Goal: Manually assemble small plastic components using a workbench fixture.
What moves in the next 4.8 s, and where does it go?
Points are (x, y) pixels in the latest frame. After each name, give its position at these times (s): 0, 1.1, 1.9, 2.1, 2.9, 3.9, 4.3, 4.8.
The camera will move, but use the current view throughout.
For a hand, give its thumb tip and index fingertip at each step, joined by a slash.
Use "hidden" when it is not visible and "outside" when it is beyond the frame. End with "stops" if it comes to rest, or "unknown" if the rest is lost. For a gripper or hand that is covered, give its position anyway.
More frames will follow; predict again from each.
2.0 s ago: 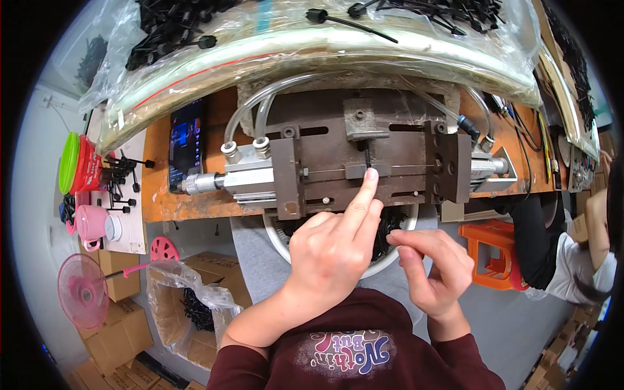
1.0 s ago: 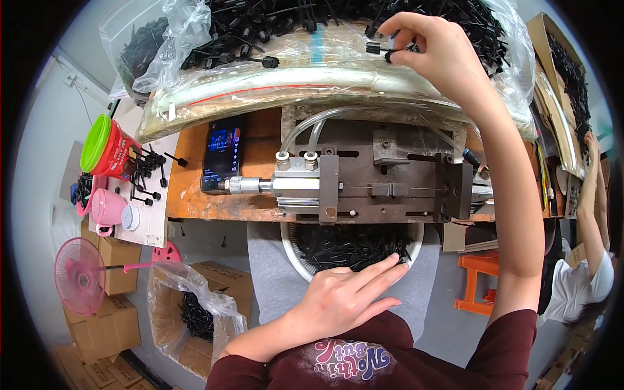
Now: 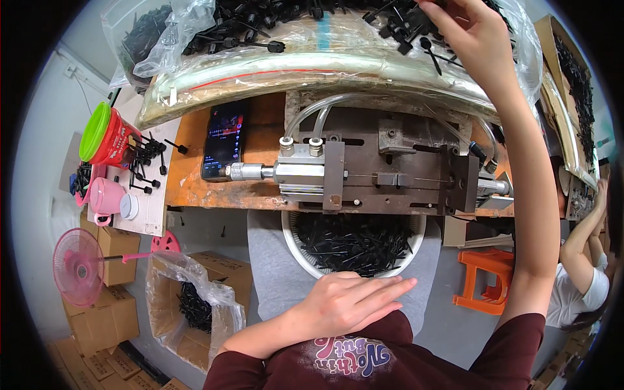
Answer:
bunch of black plastic wands: (421, 8) (432, 228) (449, 246) (448, 245) (448, 251) (459, 247) (459, 250) (455, 253)
black plastic wand: hidden hidden hidden hidden hidden (395, 172) (396, 172) (393, 197)
left hand: (395, 304)/(410, 280) (391, 298)/(402, 268) (386, 229)/(392, 213) (387, 228)/(393, 211) (398, 297)/(421, 270) (387, 229)/(392, 214) (387, 228)/(392, 213) (407, 305)/(425, 278)
right hand: (426, 5)/(438, 10) (432, 218)/(423, 198) (453, 241)/(458, 226) (455, 239)/(458, 227) (452, 239)/(449, 222) (474, 236)/(470, 227) (474, 237)/(472, 228) (468, 239)/(462, 229)

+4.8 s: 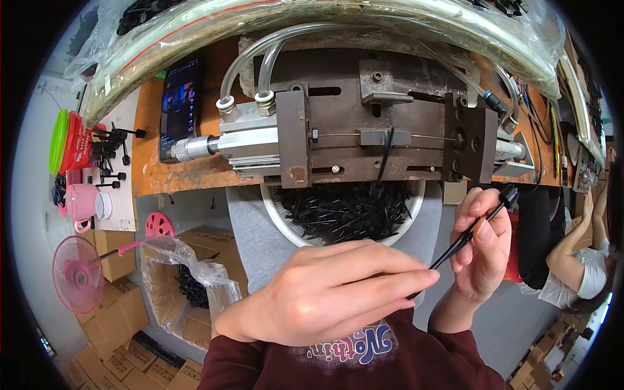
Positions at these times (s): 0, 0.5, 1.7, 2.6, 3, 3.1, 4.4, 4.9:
black plastic wand: hidden (386, 149) (386, 130) (353, 227) (345, 228) (348, 230) (321, 250) (69, 94)
black plastic wand: hidden (502, 204) (431, 191) (384, 130) (384, 130) (384, 131) (372, 268) (117, 73)
left hand: (404, 305)/(428, 275) (379, 227)/(386, 207) (378, 197)/(383, 178) (341, 278)/(342, 259) (335, 284)/(335, 258) (336, 287)/(338, 260) (340, 288)/(353, 257) (106, 115)/(113, 82)
right hand: (483, 219)/(475, 205) (520, 219)/(502, 174) (409, 235)/(425, 215) (387, 198)/(389, 185) (387, 198)/(389, 185) (386, 197)/(389, 185) (367, 323)/(381, 303) (346, 322)/(384, 267)

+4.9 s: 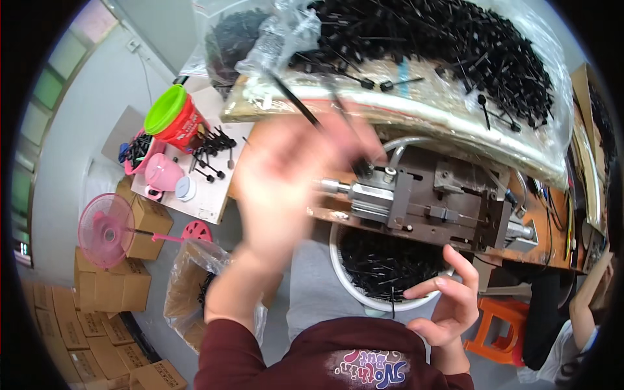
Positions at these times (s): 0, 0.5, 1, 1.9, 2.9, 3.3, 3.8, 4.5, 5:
black plastic wand: (400, 83) (400, 83) (414, 80) (445, 214) (441, 209) (444, 228) hidden hidden hidden
pair of black plastic wands: hidden hidden hidden hidden (524, 139) (508, 223) (480, 275) (481, 287) (469, 267)
right hand: (399, 322)/(435, 279) (414, 303)/(427, 283) (418, 301)/(425, 292) (474, 116)/(486, 107) (513, 151)/(512, 143) (493, 228)/(492, 222) (466, 280)/(466, 273) (458, 294)/(457, 286) (449, 278)/(445, 262)

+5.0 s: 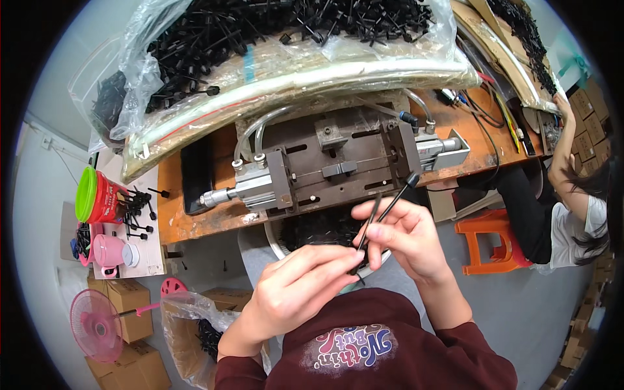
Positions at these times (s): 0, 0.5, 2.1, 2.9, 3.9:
pair of black plastic wands: (388, 209) (441, 213) (330, 168) hidden hidden
black plastic wand: (367, 230) (341, 170) hidden hidden hidden
left hand: (352, 281)/(360, 253) (350, 217)/(348, 202) (309, 47)/(301, 29) (279, 46)/(278, 43) (333, 157)/(348, 140)
right hand: (369, 230)/(359, 216) (413, 214)/(404, 203) (351, 209)/(344, 199) (336, 236)/(339, 211) (320, 267)/(328, 263)

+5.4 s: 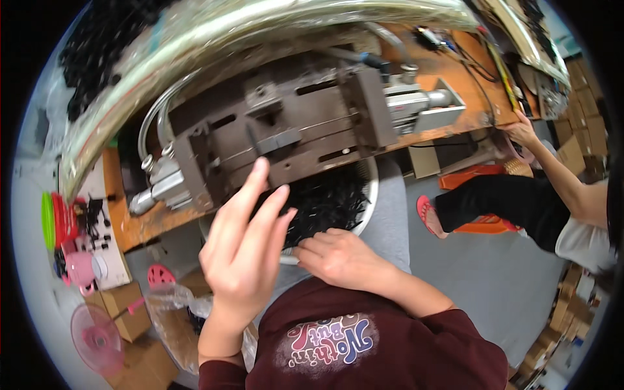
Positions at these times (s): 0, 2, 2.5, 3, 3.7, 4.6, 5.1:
right hand: (310, 264)/(306, 256) (313, 279)/(316, 276) (314, 289)/(316, 285) (317, 290)/(312, 280) (314, 282)/(309, 272) (316, 282)/(308, 272) (302, 238)/(299, 231)

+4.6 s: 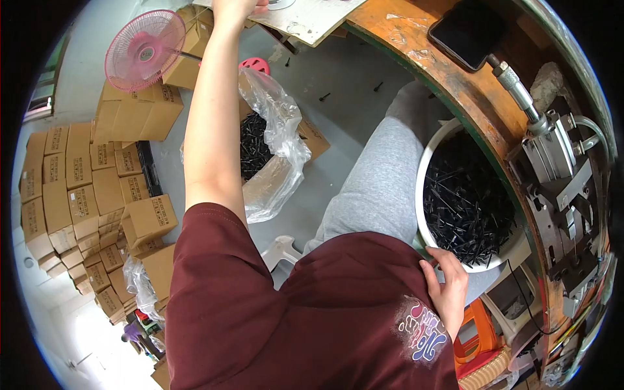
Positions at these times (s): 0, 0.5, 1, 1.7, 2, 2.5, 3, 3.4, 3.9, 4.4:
black plastic wand: hidden hidden hidden hidden hidden (581, 233) (562, 216) (562, 234) hidden hidden
right hand: (424, 264)/(431, 252) (528, 274)/(536, 273) unknown

